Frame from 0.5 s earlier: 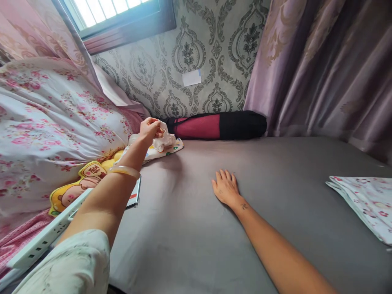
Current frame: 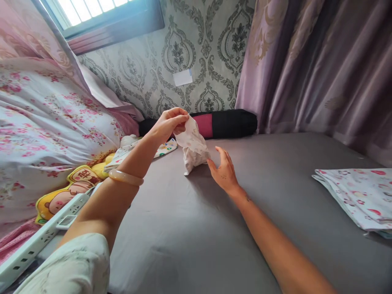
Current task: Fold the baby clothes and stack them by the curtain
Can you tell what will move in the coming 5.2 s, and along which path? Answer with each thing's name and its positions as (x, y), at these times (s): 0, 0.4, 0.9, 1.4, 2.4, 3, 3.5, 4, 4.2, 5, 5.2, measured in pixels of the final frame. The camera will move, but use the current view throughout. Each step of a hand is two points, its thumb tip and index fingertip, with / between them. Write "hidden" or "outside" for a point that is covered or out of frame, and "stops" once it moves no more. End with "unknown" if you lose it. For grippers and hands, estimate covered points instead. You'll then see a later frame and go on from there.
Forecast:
white long-sleeved baby shirt with pastel print: (193, 145) (208, 147) (220, 196) (224, 190) (220, 194) (220, 195) (219, 189) (211, 176) (204, 157) (217, 179) (211, 146)
left hand: (190, 118)/(186, 118) (201, 115)/(198, 114) (236, 166)/(238, 170) (210, 174)/(203, 180) (202, 191)/(199, 197) (207, 207)/(201, 202) (203, 197)/(202, 198) (188, 165)/(189, 167) (173, 140)/(175, 141) (191, 145)/(189, 150) (179, 117)/(181, 119)
right hand: (210, 159)/(214, 148) (232, 141)/(228, 142) (193, 188)/(196, 190) (195, 188)/(194, 186) (241, 185)/(238, 189) (246, 193)/(243, 190) (245, 173)/(236, 168) (230, 158)/(226, 163) (222, 141)/(226, 144) (240, 146)/(239, 150) (243, 116)/(240, 119)

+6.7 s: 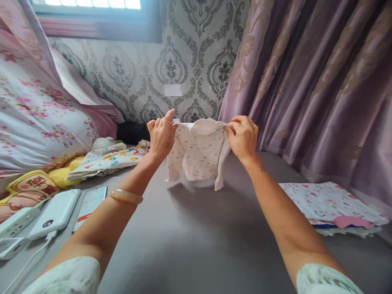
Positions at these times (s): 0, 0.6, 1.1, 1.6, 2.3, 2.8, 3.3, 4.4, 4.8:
white long-sleeved baby shirt with pastel print: (200, 152) (200, 156) (198, 161) (196, 204) (194, 200) (192, 197) (192, 197) (190, 192) (190, 191)
left hand: (176, 125)/(174, 112) (174, 125)/(175, 127) (160, 126)/(161, 121) (179, 165)/(179, 168) (179, 165)/(177, 167) (182, 164)/(181, 163) (185, 163)/(184, 165) (214, 174)/(216, 174) (213, 175)/(217, 173)
right hand: (226, 125)/(225, 129) (225, 126)/(227, 135) (237, 130)/(237, 135) (214, 167)/(216, 169) (208, 168)/(210, 169) (205, 164)/(204, 163) (202, 165)/(203, 164) (243, 192)/(245, 192) (254, 184)/(247, 182)

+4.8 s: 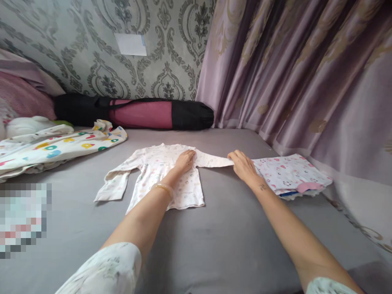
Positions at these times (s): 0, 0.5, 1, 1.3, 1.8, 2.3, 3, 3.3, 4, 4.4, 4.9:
left hand: (193, 156)/(197, 154) (194, 157)/(198, 154) (190, 158)/(197, 154) (193, 157)/(197, 153) (192, 157)/(196, 152) (197, 158)/(198, 153) (198, 159)/(197, 153) (198, 159)/(199, 154) (200, 161)/(199, 154) (195, 159)/(195, 153) (119, 169)/(109, 167)
right hand: (233, 162)/(227, 160) (239, 168)/(230, 166) (231, 167)/(234, 169) (233, 171)/(233, 172) (235, 155)/(235, 157) (239, 162)/(237, 162) (221, 164)/(224, 157) (237, 174)/(226, 170) (220, 163)/(215, 159) (201, 161)/(201, 155) (165, 156)/(163, 151)

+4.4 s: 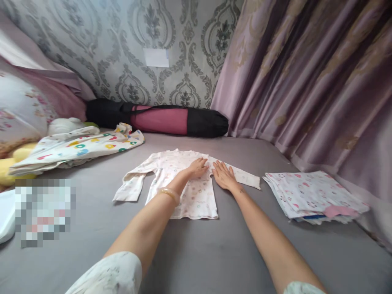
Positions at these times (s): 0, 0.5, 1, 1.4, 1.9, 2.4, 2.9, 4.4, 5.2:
left hand: (207, 166)/(208, 160) (136, 171)/(127, 168) (134, 185)/(128, 183) (106, 170)/(113, 167) (102, 171)/(95, 172) (98, 166)/(96, 163) (136, 161)/(138, 156) (152, 193)/(145, 198) (147, 203)/(137, 208)
right hand: (214, 170)/(213, 163) (178, 162)/(176, 156) (159, 159)/(160, 154) (157, 160)/(160, 153) (155, 162)/(159, 154) (153, 161)/(158, 154) (153, 161)/(158, 154) (214, 190)/(216, 195) (215, 205)/(219, 208)

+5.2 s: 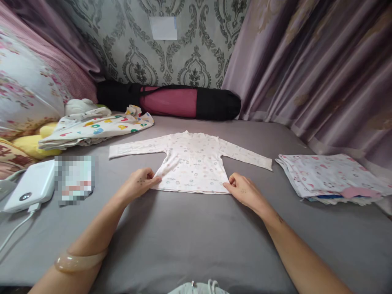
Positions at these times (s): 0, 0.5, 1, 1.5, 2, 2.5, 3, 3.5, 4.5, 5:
left hand: (162, 178)/(152, 182) (167, 164)/(160, 163) (169, 151)/(165, 148) (168, 151)/(166, 149) (166, 153)/(166, 148) (169, 152)/(169, 149) (185, 161)/(183, 152) (184, 179)/(184, 161) (211, 170)/(216, 161) (218, 165)/(216, 156)
right hand: (226, 184)/(230, 186) (223, 171)/(227, 177) (219, 157)/(221, 159) (219, 156)/(220, 157) (220, 157)/(221, 157) (222, 157)/(216, 154) (200, 163)/(202, 154) (199, 184)/(194, 169) (260, 157)/(253, 154) (260, 159)/(259, 158)

